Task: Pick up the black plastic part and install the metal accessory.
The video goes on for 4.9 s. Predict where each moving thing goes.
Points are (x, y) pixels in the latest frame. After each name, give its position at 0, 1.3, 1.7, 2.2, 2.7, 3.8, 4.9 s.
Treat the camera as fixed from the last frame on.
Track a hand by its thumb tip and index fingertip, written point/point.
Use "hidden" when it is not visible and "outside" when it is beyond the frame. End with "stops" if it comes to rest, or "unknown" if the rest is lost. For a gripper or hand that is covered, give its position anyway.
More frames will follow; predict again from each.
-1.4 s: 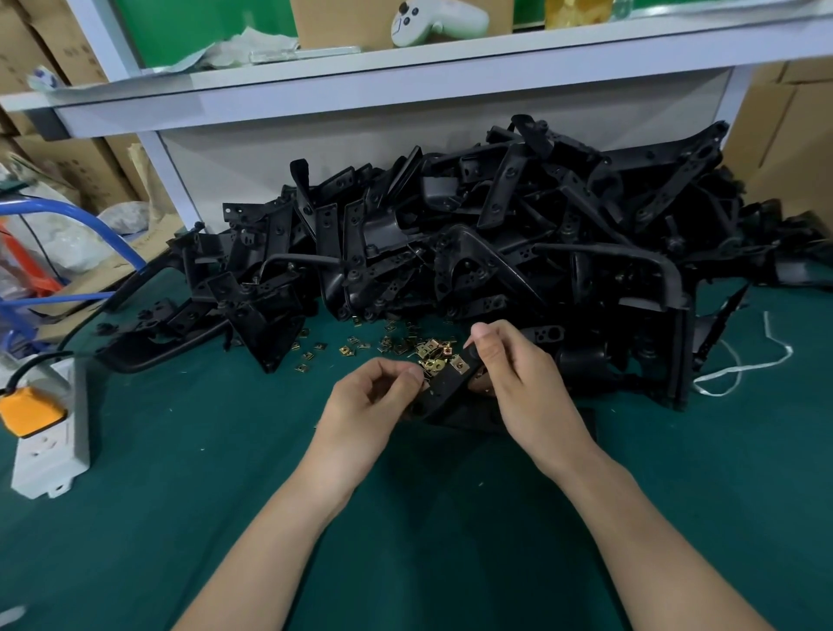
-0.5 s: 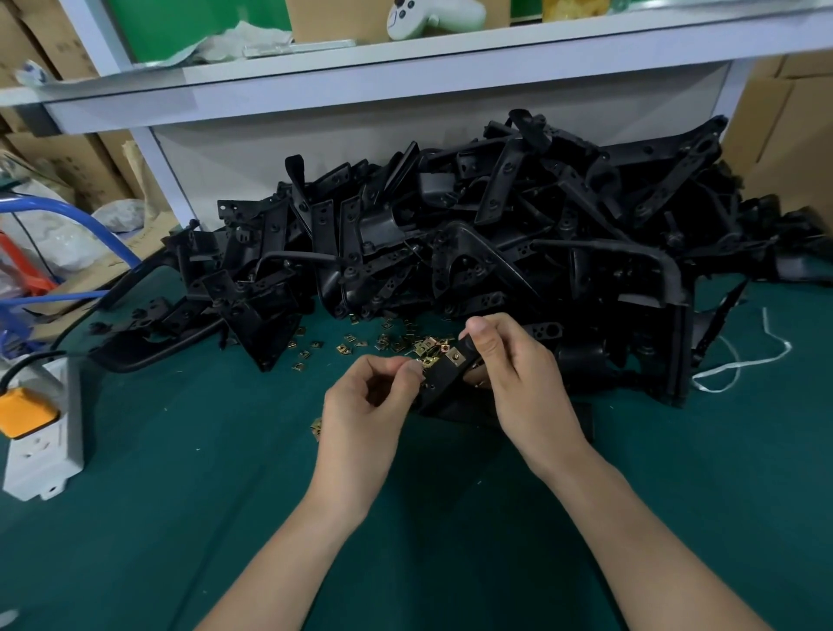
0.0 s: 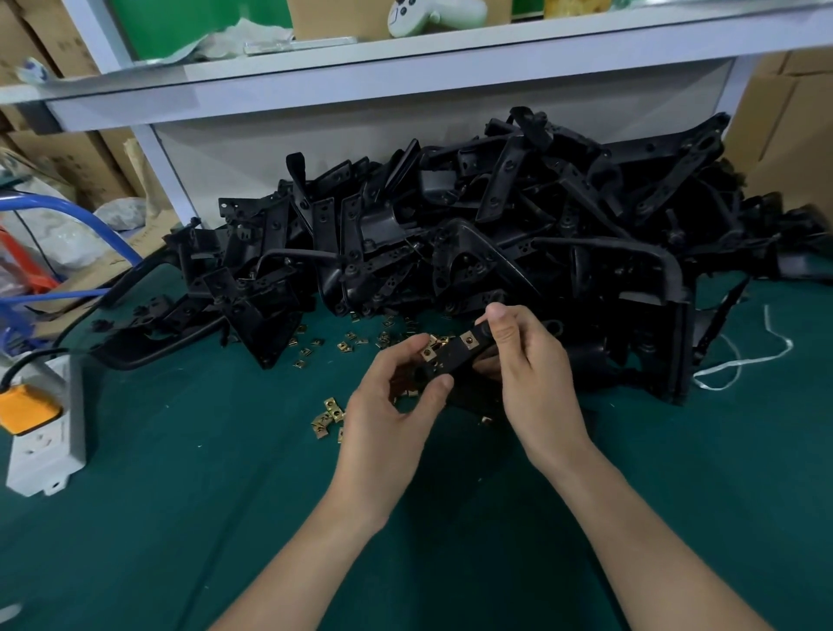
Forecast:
black plastic bracket: (458, 359) (455, 359) (453, 365) (453, 362) (455, 360) (467, 388) (540, 385)
brass clip nut: (428, 353) (432, 363) (431, 374) (428, 370) (426, 365) (441, 399) (495, 456)
left hand: (447, 377)/(431, 336) (442, 383)/(429, 359) (445, 389)/(423, 374) (442, 387)/(423, 368) (443, 384)/(425, 357) (462, 422)/(443, 396) (493, 452)/(503, 462)
right hand: (502, 305)/(477, 331) (500, 307)/(476, 332) (497, 310)/(470, 333) (506, 309)/(471, 329) (509, 307)/(471, 324) (481, 358)/(484, 347) (617, 439)/(567, 425)

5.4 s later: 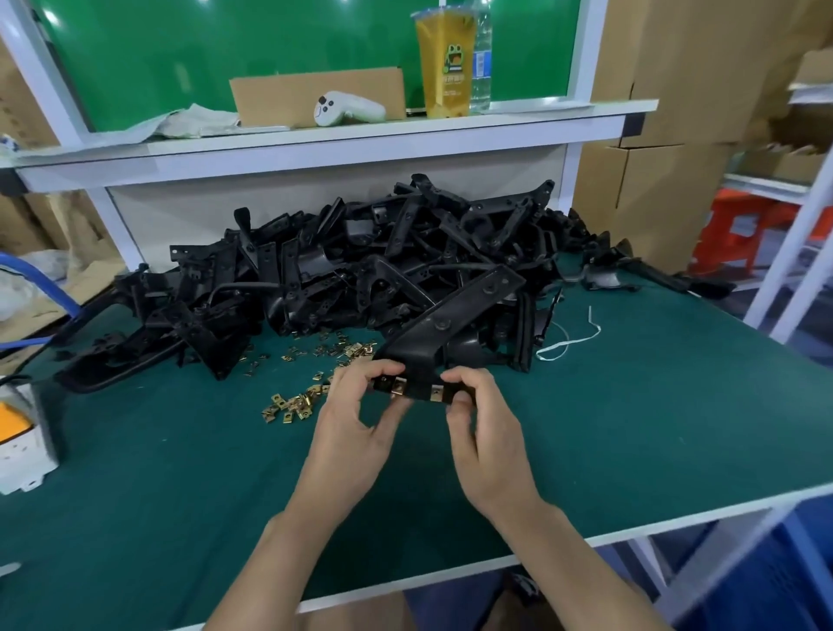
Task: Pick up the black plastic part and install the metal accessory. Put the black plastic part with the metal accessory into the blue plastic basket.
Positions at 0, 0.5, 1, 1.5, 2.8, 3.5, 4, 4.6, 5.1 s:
black plastic bracket: (436, 332) (418, 342) (428, 341) (401, 372) (633, 412) hidden hidden hidden hidden
black plastic bracket: hidden hidden hidden hidden hidden hidden (424, 338) (414, 345) (465, 309)
brass clip nut: (398, 386) (392, 405) (399, 403) (388, 392) (591, 374) hidden hidden hidden hidden
left hand: (404, 399)/(406, 366) (388, 415)/(397, 400) (400, 414)/(404, 390) (394, 398)/(384, 373) (607, 381)/(600, 371) (729, 419)/(725, 376) (356, 392)/(309, 363) (354, 373)/(351, 363) (329, 358)/(336, 352)
right hand: (456, 396)/(439, 375) (427, 413)/(416, 381) (432, 408)/(425, 379) (427, 379)/(422, 371) (631, 342)/(612, 333) (779, 388)/(800, 344) (400, 360)/(414, 327) (410, 358)/(423, 336) (480, 279)/(473, 271)

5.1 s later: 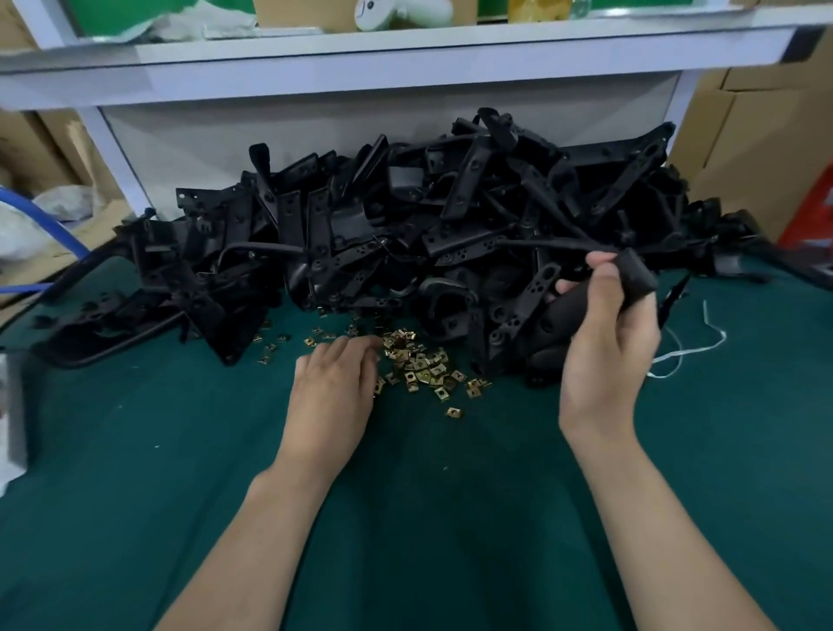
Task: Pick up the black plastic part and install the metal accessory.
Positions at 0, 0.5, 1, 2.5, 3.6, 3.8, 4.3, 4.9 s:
black plastic bracket: (573, 310) (478, 326) (434, 220) (468, 340) (472, 337) (476, 336) (471, 338) (468, 335)
brass clip nut: hidden hidden (373, 348) (340, 335) (386, 329) (398, 331) stops
left hand: (367, 354)/(376, 344) (374, 352)/(377, 333) (374, 355)/(371, 350) (331, 323)/(342, 333) (380, 336)/(379, 323) (381, 336)/(399, 319) (380, 329)/(393, 326) (387, 330)/(400, 350)
right hand: (610, 268)/(595, 254) (478, 325)/(433, 284) (405, 222)/(384, 165) (433, 333)/(431, 313) (437, 336)/(433, 312) (438, 335)/(434, 312) (431, 335)/(429, 310) (433, 337)/(425, 315)

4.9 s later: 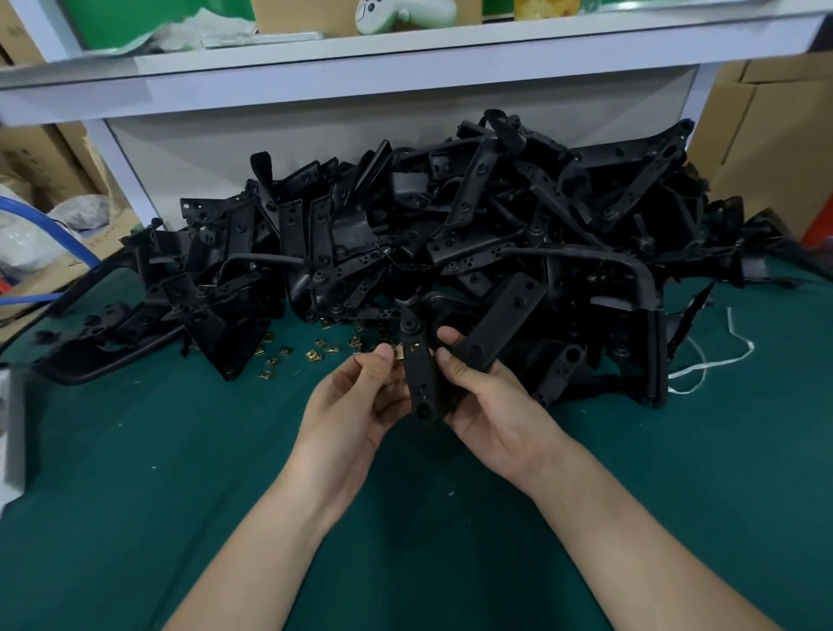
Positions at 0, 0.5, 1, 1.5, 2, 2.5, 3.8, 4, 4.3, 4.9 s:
black plastic bracket: (474, 351) (471, 358) (468, 360) (494, 350) (490, 348) (490, 349) (457, 366) (457, 366) (456, 368) (483, 357)
brass clip nut: (397, 351) (404, 355) (396, 361) (452, 332) (443, 337) (443, 339) (410, 421) (407, 418) (402, 419) (437, 358)
brass clip nut: hidden hidden hidden hidden hidden (373, 360) (408, 361) (409, 360) (409, 347) (363, 338)
left hand: (388, 348)/(401, 370) (391, 348)/(408, 368) (416, 359)/(398, 367) (405, 387)/(378, 361) (384, 390)/(388, 378) (360, 360)/(379, 353) (398, 364)/(418, 348) (403, 368)/(418, 352) (400, 360)/(409, 356) (344, 339)/(365, 333)
right hand: (437, 354)/(428, 329) (427, 357)/(437, 347) (422, 361)/(434, 357) (468, 336)/(474, 323) (460, 341)/(469, 326) (459, 341)/(470, 328) (416, 362)/(402, 371) (417, 362)/(403, 372) (411, 361)/(400, 368) (451, 334)/(438, 335)

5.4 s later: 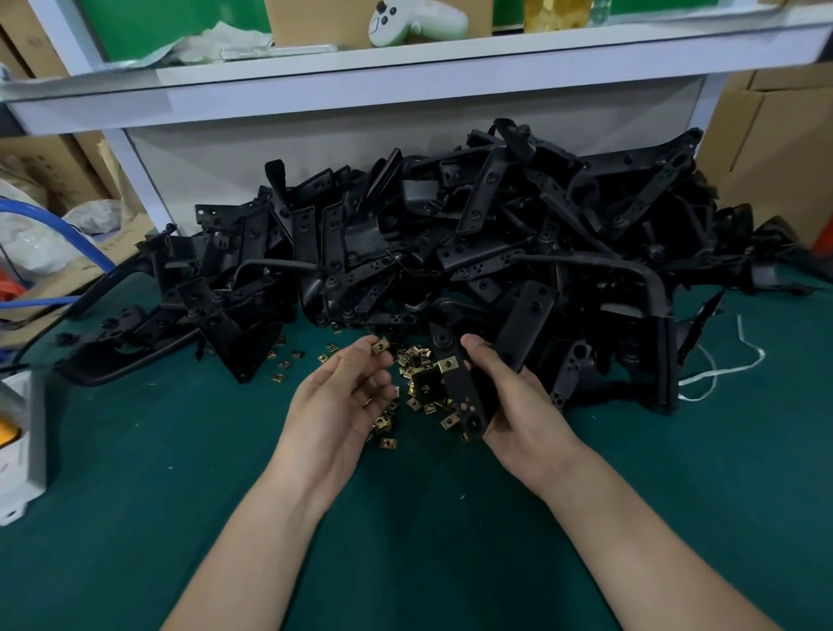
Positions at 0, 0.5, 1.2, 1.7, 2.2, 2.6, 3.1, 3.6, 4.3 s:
black plastic bracket: (492, 364) (492, 366) (492, 366) (493, 364) (497, 366) (500, 366) (506, 360) (507, 354) (506, 353)
brass clip nut: (449, 363) (449, 364) (449, 364) (449, 363) (458, 353) (461, 351) (465, 349) (456, 350) (437, 354)
brass clip nut: (379, 346) (400, 351) (396, 347) (354, 338) (414, 367) (461, 397) (462, 396) (452, 387) (438, 397)
left hand: (367, 345)/(383, 339) (392, 362)/(401, 344) (385, 355)/(403, 343) (355, 351)/(371, 334) (410, 366)/(421, 374) (455, 393)/(467, 396) (453, 395)/(470, 396) (449, 382)/(469, 395) (468, 393)/(447, 442)
right hand: (462, 337)/(449, 341) (461, 338)/(448, 341) (461, 337)/(449, 340) (461, 339)/(450, 338) (474, 331)/(458, 334) (480, 329)/(469, 334) (489, 332)/(486, 323) (496, 326)/(492, 319) (482, 333)/(479, 326)

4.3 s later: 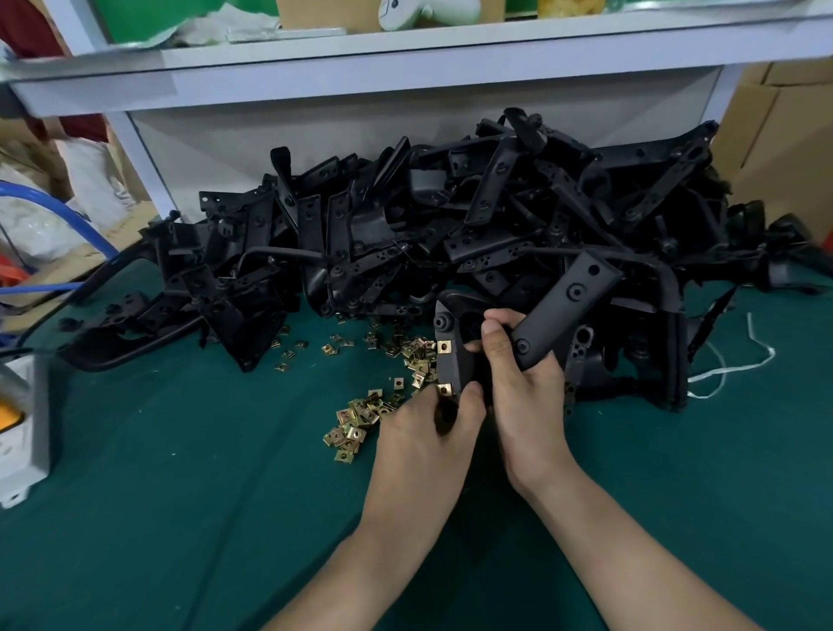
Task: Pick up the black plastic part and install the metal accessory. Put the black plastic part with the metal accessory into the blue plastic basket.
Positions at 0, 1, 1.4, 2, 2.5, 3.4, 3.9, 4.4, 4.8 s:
black plastic bracket: (514, 346) (501, 353) (501, 355) (500, 356) (505, 364) outside hidden hidden hidden
black plastic bracket: (575, 364) (575, 364) (575, 364) (575, 364) (575, 364) (575, 364) (575, 364) (575, 364) (519, 412)
brass clip nut: (444, 346) (454, 317) (455, 320) (454, 323) (462, 336) outside hidden hidden hidden
brass clip nut: (444, 389) (433, 357) (434, 358) (433, 362) (437, 377) (823, 418) hidden hidden hidden
left hand: (475, 386)/(453, 434) (459, 367)/(431, 362) (460, 369)/(434, 368) (461, 374)/(432, 370) (465, 395)/(445, 382) outside unknown
right hand: (490, 326)/(486, 319) (475, 329)/(458, 311) (473, 335)/(460, 316) (469, 335)/(450, 320) (470, 343)/(435, 348) outside/(682, 383) unknown

